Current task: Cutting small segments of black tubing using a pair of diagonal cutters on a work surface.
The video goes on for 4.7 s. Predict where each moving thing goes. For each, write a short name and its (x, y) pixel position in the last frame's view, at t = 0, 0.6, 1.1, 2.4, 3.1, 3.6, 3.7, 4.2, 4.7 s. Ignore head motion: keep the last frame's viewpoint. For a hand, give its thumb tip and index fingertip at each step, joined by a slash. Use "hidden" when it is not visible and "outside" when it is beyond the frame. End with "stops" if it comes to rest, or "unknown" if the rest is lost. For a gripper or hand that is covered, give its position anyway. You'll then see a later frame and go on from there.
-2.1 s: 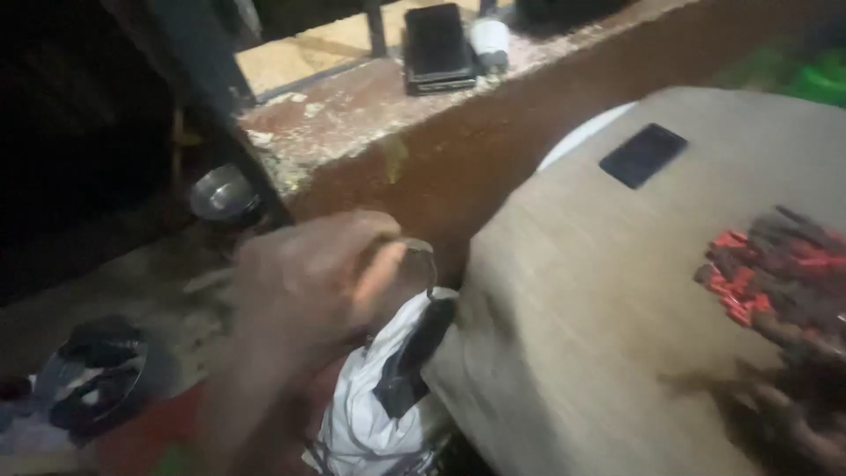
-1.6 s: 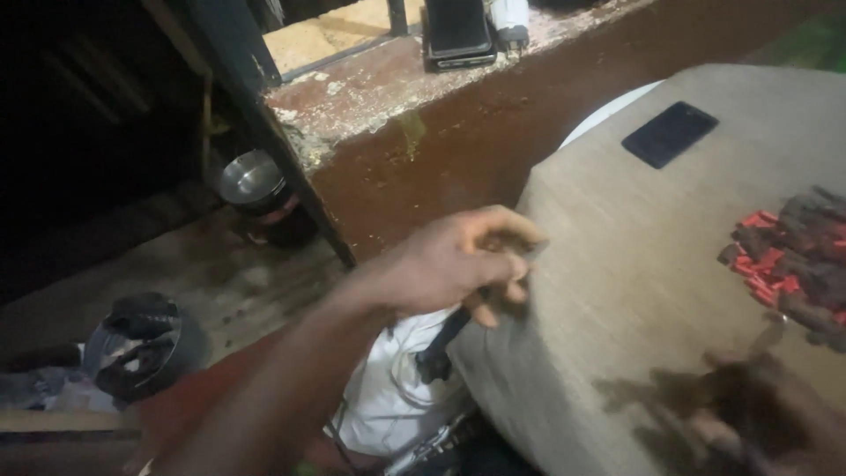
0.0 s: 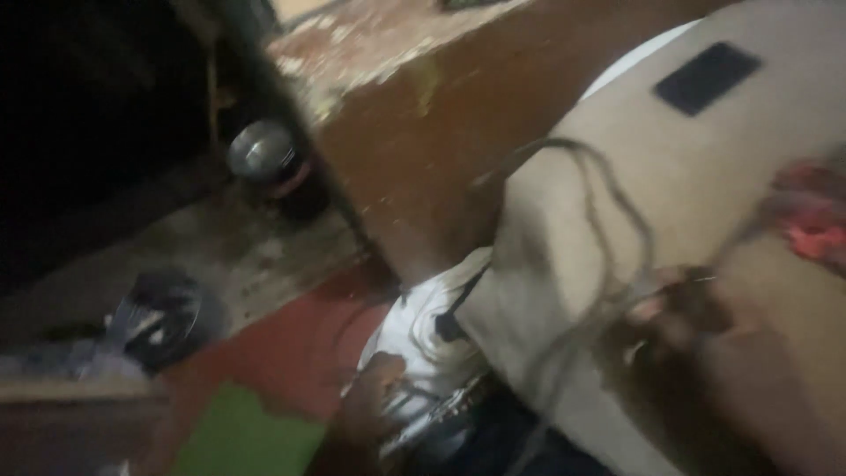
black-handled metal scissors: (687, 294) (727, 266) outside outside outside outside outside outside outside
long black tubing: (601, 297) (601, 275) (605, 263) (692, 206) outside (776, 151) (763, 155) (791, 156) (756, 155)
left hand: (374, 417)/(385, 412) (453, 346)/(478, 330) (576, 280)/(586, 279) (840, 195)/outside outside outside outside outside outside
right hand: (686, 296)/(696, 310) (690, 325)/(642, 292) outside outside outside outside outside outside outside

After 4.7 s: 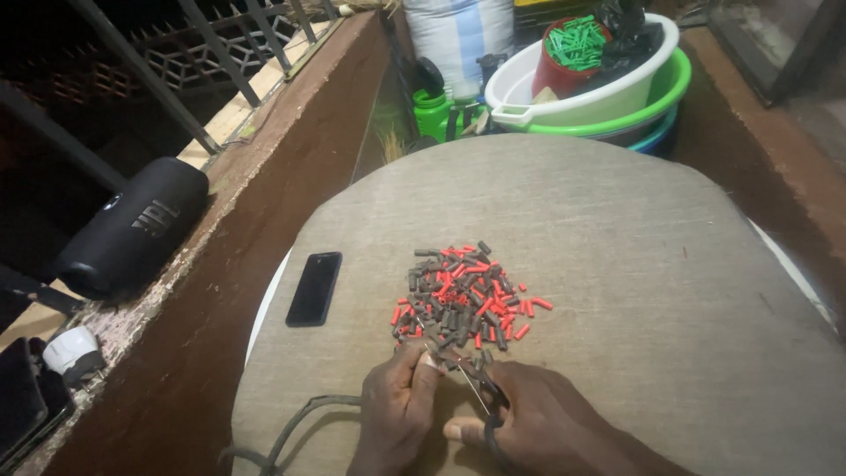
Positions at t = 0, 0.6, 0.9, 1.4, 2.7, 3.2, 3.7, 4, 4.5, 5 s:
black-handled metal scissors: (476, 386) (477, 390) (480, 390) (503, 417) (516, 389) (510, 411) (506, 428) (521, 459) (504, 448) (496, 450)
long black tubing: (322, 401) (325, 398) (324, 402) (324, 415) (311, 430) (379, 416) (437, 404) (354, 455) (310, 438) (287, 450)
left hand: (428, 356)/(438, 372) (435, 361)/(453, 377) (438, 360)/(465, 369) (453, 392)/(449, 419) (445, 394)/(443, 357) unknown
right hand: (453, 427)/(470, 404) (454, 447)/(490, 421) (464, 432)/(502, 426) (503, 464)/(536, 467) (485, 420)/(487, 413) unknown

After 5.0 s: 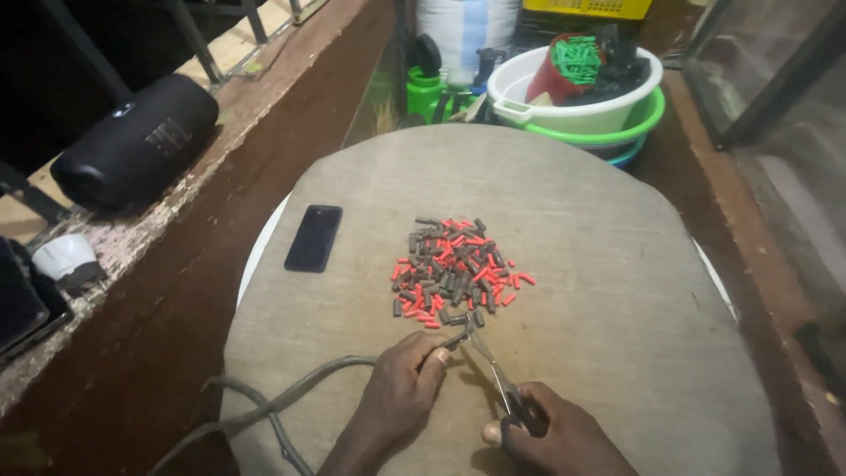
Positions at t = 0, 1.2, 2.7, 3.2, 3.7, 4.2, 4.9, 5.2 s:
black-handled metal scissors: (505, 387) (487, 388) (518, 405) (520, 415) (513, 416) (502, 407) (504, 415) (511, 420)
long black tubing: (321, 372) (337, 371) (358, 366) (354, 376) (362, 378) (355, 376) (362, 377) (362, 377)
left hand: (443, 354)/(448, 366) (449, 355)/(458, 377) (460, 369)/(474, 382) (456, 360)/(466, 346) (469, 370)/(471, 377) (464, 372)/(464, 379) (468, 375)/(460, 397) (470, 374)/(462, 394)
right hand: (487, 433)/(502, 418) (470, 447)/(505, 422) (509, 448)/(535, 456) (505, 467)/(540, 465) (491, 467)/(524, 454) (479, 468)/(517, 452) (474, 466)/(522, 459) (496, 474)/outside

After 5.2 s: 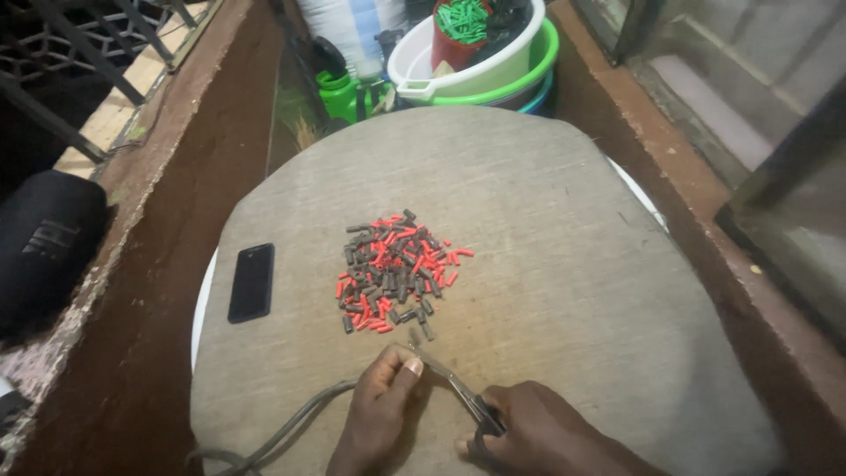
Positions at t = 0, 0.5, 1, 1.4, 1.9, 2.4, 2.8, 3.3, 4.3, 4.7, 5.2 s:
black-handled metal scissors: (465, 394) (492, 388) (483, 400) (481, 412) (459, 401) (460, 400) (455, 397) (477, 388) (447, 400) (451, 395) (454, 395)
long black tubing: (315, 403) (319, 399) (317, 431) (313, 435) (319, 440) (318, 439) (322, 438) (322, 440) (320, 451) stops
left hand: (421, 363)/(417, 385) (426, 380)/(432, 364) (404, 366)/(403, 374) (389, 365)/(396, 375) (418, 372)/(423, 383) (414, 369)/(418, 389) (420, 369)/(422, 393) (407, 368)/(425, 360) (412, 365)/(413, 357) (413, 365)/(430, 376) (409, 367)/(420, 390)
right hand: (461, 450)/(499, 443) (491, 446)/(502, 430) (486, 455)/(518, 445) (477, 463)/(512, 457) (447, 458)/(480, 433) (449, 460)/(486, 438) (439, 457)/(479, 436) (467, 435)/(493, 432) (435, 444)/(465, 438) (437, 460)/(470, 439) (444, 459)/(483, 426)

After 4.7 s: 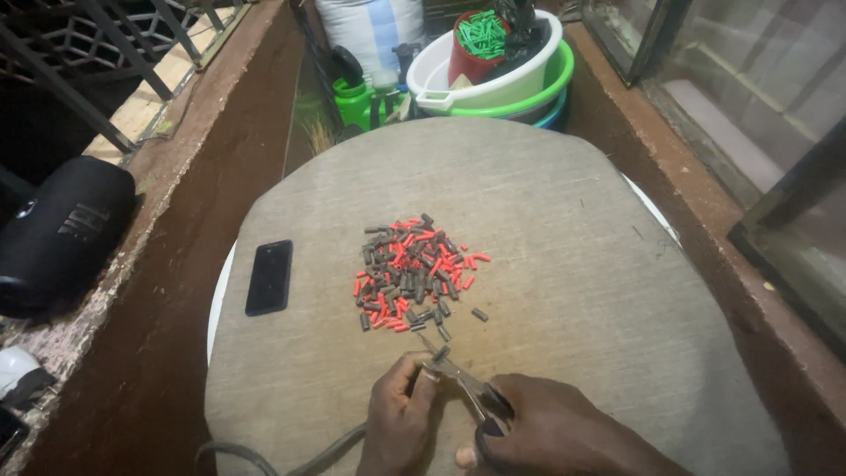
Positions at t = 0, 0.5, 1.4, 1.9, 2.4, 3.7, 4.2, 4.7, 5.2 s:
black-handled metal scissors: (476, 394) (476, 396) (483, 401) (496, 404) (480, 400) (482, 391) (498, 384) (517, 396) (507, 397)
long black tubing: (340, 446) (337, 447) (337, 443) (333, 446) (334, 439) (336, 423) (338, 425) (334, 425) (330, 435)
left hand: (435, 364)/(451, 376) (431, 367)/(440, 390) (434, 360)/(442, 386) (425, 373)/(446, 356) (424, 357)/(432, 353) (445, 375)/(445, 391) (439, 371)/(445, 374) (427, 389)/(433, 358) (427, 382)/(425, 366)
right hand: (462, 456)/(494, 438) (465, 459)/(504, 428) (468, 454)/(503, 439) (487, 456)/(531, 447) (464, 457)/(505, 438) (469, 448)/(513, 426) (495, 438)/(530, 430) (514, 459)/(514, 405) (511, 448)/(543, 420)

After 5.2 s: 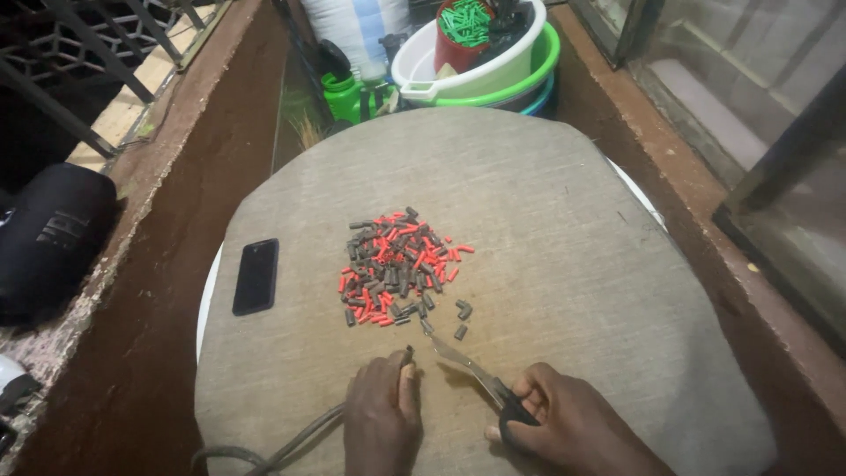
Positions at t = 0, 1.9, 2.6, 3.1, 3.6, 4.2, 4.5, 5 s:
black-handled metal scissors: (490, 385) hidden (471, 379) (463, 380) (464, 389) (461, 390) (472, 396) (498, 386)
long black tubing: (315, 427) (321, 404) (319, 393) (314, 366) (313, 371) (311, 378) (317, 379) (313, 373)
left hand: (410, 372)/(409, 357) (413, 362)/(418, 358) (436, 375)/(428, 403) (418, 364)/(405, 388) (425, 366)/(408, 392) (423, 371)/(409, 395) (432, 376)/(420, 395) (424, 367)/(431, 350)

